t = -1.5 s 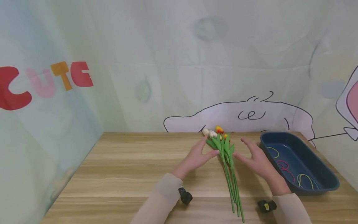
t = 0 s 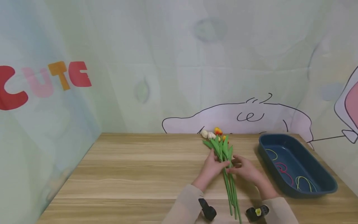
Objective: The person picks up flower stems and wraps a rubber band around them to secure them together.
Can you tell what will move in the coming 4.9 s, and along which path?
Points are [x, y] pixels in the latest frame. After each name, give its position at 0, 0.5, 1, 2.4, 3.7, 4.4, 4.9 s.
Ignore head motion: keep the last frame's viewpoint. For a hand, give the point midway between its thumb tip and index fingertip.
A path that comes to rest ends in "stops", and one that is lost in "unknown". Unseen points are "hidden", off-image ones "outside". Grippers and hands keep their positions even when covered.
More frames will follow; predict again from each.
bunch of artificial tulips: [225, 163] [225, 163] [225, 163] [218, 154] [201, 137] [206, 139] [200, 143]
left hand: [216, 153] [221, 160] [221, 161] [216, 153] [199, 134] [208, 141] [204, 144]
right hand: [222, 161] [221, 162] [220, 163] [216, 154] [208, 159] [210, 160] [211, 166]

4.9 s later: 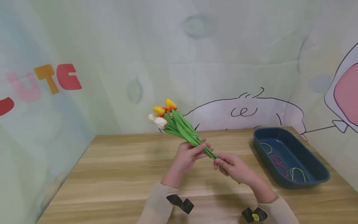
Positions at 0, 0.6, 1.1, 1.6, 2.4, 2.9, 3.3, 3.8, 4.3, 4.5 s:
red rubber band: [275, 161] [275, 161] [275, 161] [275, 161] [275, 161] [275, 161] [276, 160] [277, 159] [279, 153] [281, 151]
left hand: [200, 142] [199, 146] [195, 143] stops
right hand: [207, 163] [214, 166] [247, 148] [265, 147] [265, 160] [266, 163] [266, 163] [268, 159] [274, 150] [277, 147]

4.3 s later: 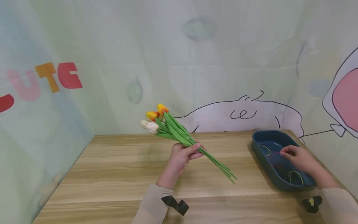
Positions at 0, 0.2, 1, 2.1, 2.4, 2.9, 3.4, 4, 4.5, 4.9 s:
bunch of artificial tulips: [190, 142] [189, 142] [189, 140] [183, 138] [184, 139] [192, 142] [194, 143] [191, 141] [199, 147] [207, 155]
red rubber band: [276, 155] [278, 153] [264, 148] [244, 155] [239, 155] [237, 159] [238, 161] [235, 158] [234, 166] [225, 166]
left hand: [193, 144] [193, 143] [192, 142] [185, 137] [186, 137] [192, 142] [195, 144] [193, 142] [201, 149] [209, 157]
right hand: [272, 153] [275, 149] [262, 144] [244, 148] [239, 149] [234, 149] [231, 149] [229, 151] [224, 150] [214, 152]

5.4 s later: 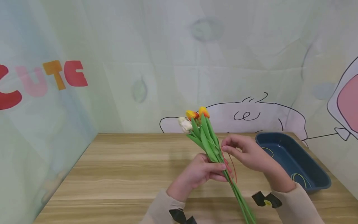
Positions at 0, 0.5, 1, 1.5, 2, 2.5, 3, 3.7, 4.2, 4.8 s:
bunch of artificial tulips: [217, 161] [210, 158] [190, 147] [185, 137] [180, 135] [184, 136] [190, 140] [185, 137] [179, 135] [187, 137]
red rubber band: [229, 167] [229, 164] [223, 160] [207, 155] [197, 155] [213, 153] [225, 150] [205, 152] [197, 156] [213, 153]
left hand: [220, 166] [212, 168] [190, 150] [185, 136] [183, 133] [190, 138] [194, 144] [184, 136] [182, 133] [190, 140]
right hand: [215, 149] [232, 144] [236, 159] [206, 162] [184, 182] [215, 164] [239, 144] [206, 159] [189, 172] [222, 153]

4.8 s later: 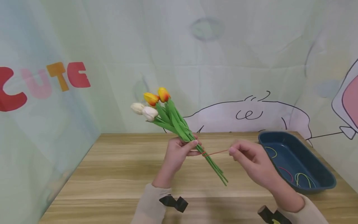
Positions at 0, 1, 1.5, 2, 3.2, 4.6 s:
bunch of artificial tulips: [188, 136] [183, 134] [180, 133] [188, 137] [185, 137] [201, 151]
red rubber band: [214, 152] [204, 153] [204, 152] [214, 161] [208, 165] [211, 170]
left hand: [191, 140] [183, 133] [184, 134] [192, 140] [182, 136] [201, 152]
right hand: [223, 153] [198, 165] [202, 170] [222, 164] [217, 185] [209, 172]

